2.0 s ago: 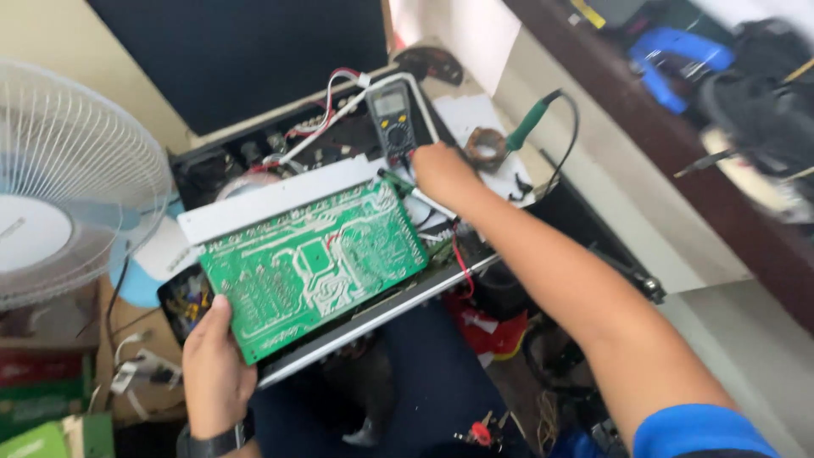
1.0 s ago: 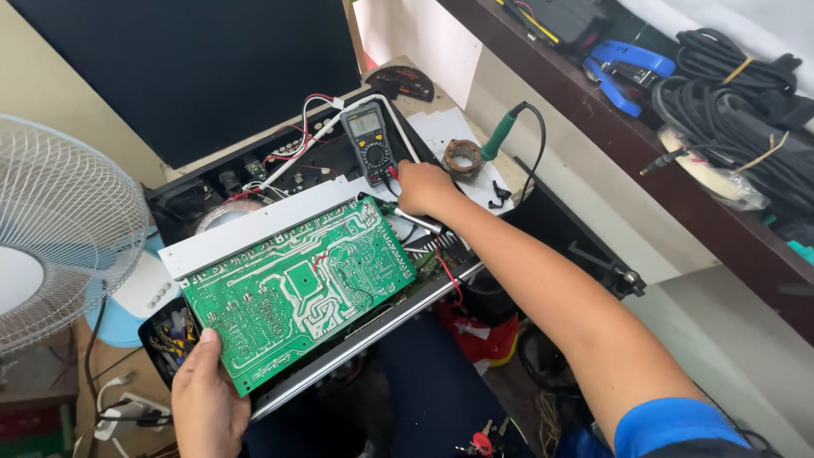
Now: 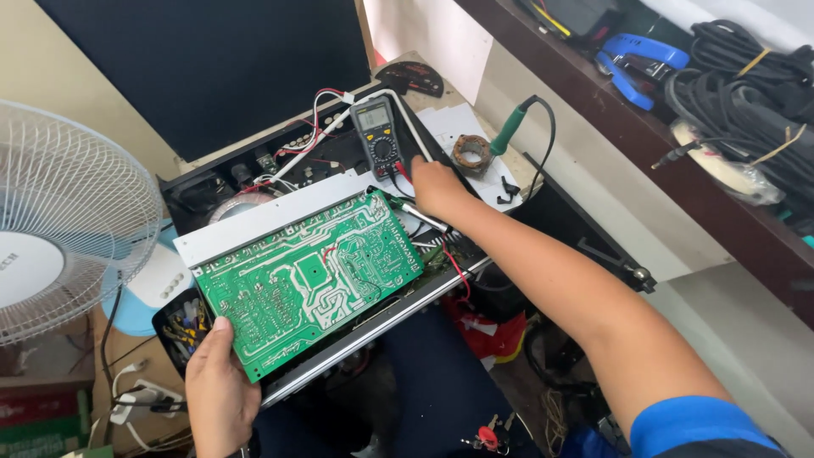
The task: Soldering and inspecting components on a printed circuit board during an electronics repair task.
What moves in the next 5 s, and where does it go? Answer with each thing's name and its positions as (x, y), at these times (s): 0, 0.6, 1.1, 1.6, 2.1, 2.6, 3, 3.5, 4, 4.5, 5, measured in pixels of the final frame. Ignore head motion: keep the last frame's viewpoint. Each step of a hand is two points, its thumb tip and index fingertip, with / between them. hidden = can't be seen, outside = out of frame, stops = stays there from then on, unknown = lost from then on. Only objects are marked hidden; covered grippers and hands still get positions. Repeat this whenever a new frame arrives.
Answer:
green circuit board with aluminium heatsink: (307, 277) (311, 276) (311, 278) (312, 276) (323, 270) (321, 262) (313, 264) (314, 266) (313, 266) (325, 259) (327, 257)
metal tweezers: hidden hidden hidden hidden (356, 231) (278, 249) (276, 267) (272, 283) stops
left hand: (222, 321)/(234, 330) (225, 320)/(236, 318) (228, 321)/(237, 311) (229, 321)/(237, 311) (240, 314)/(249, 310) (233, 315)/(241, 306) (230, 313)/(236, 303) (228, 318)/(233, 306) (228, 317)/(233, 305) (235, 311)/(255, 310) (238, 310)/(258, 308)
right hand: (431, 194)/(421, 179) (436, 219)/(426, 197) (440, 217)/(424, 213) (413, 210)/(424, 209) (349, 221)/(343, 198) (268, 269)/(258, 263) (264, 288)/(259, 271) (261, 296)/(257, 286) (256, 303)/(252, 295) stops

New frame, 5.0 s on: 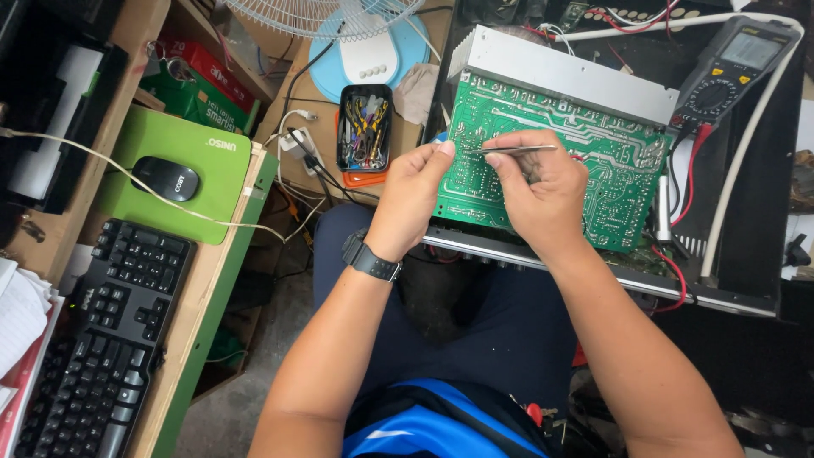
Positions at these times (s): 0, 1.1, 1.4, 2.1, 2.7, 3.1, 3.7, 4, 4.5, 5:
left hand: (440, 143)/(452, 154) (447, 146)/(454, 138) stops

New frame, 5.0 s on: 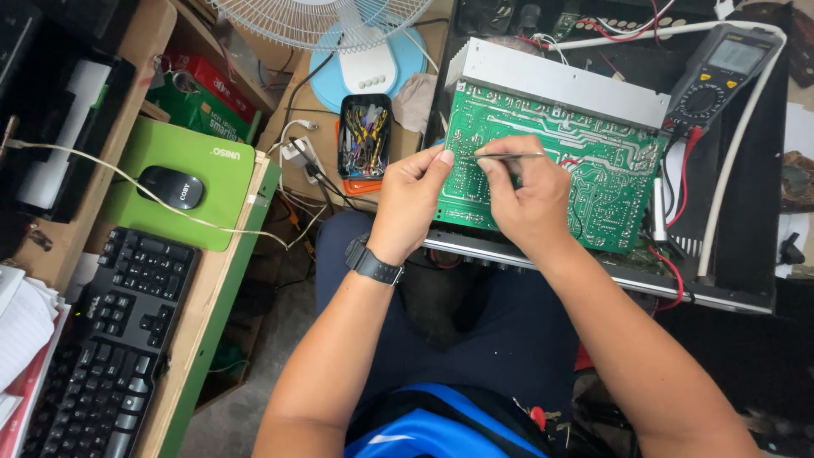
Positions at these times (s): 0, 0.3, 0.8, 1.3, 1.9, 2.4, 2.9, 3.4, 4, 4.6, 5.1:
metal tweezers: (507, 155) (507, 156) (505, 156) (496, 159) (569, 76) (543, 58) (531, 71) (545, 68) (551, 74) (534, 85) (539, 84)
left hand: (448, 149)/(452, 138) (445, 151)/(451, 141) (448, 150)/(453, 139) (444, 151)/(450, 141) (445, 148)/(466, 154) (465, 148)/(478, 151) (466, 164)/(477, 164) (478, 167)/(501, 158) (452, 156)/(456, 170) (430, 156)/(439, 165) (434, 162)/(441, 165)
right hand: (488, 154)/(488, 151) (487, 156)/(488, 153) (484, 155)/(484, 152) (479, 156)/(479, 154) (567, 86)/(538, 78) (514, 85)/(532, 38) (517, 86)/(528, 47) (528, 82)/(532, 43) (528, 86)/(537, 54) (514, 98)/(528, 63) (509, 101)/(524, 60)

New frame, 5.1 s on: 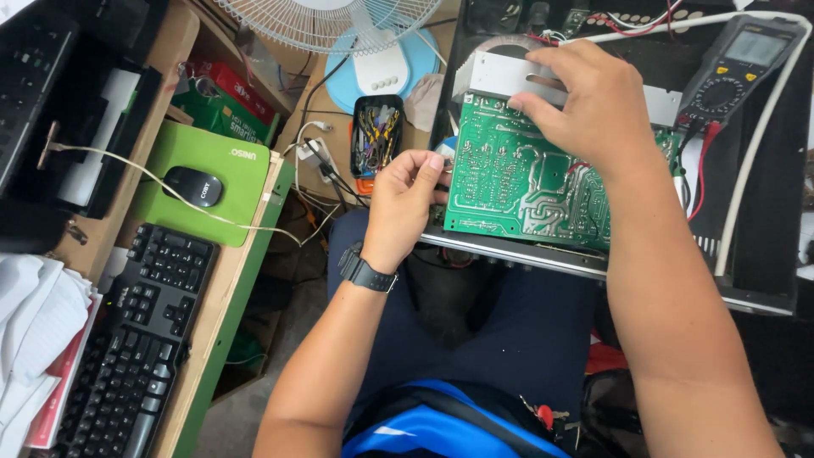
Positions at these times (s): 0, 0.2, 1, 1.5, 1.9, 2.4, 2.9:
metal tweezers: (544, 81) (546, 81) (501, 156) (528, 184) (559, 189) (743, 169) (752, 178)
left hand: (439, 160)/(448, 163) (438, 159)/(445, 164) (438, 159)/(446, 164) (473, 183)/(480, 191) (498, 192)/(503, 197) (554, 201)/(552, 208) (579, 220)/(580, 210)
right hand: (515, 99)/(530, 59) (516, 101)/(529, 61) (476, 162)/(466, 155) (501, 185)/(494, 186) (534, 191)/(528, 188) (762, 173)/(744, 178) outside

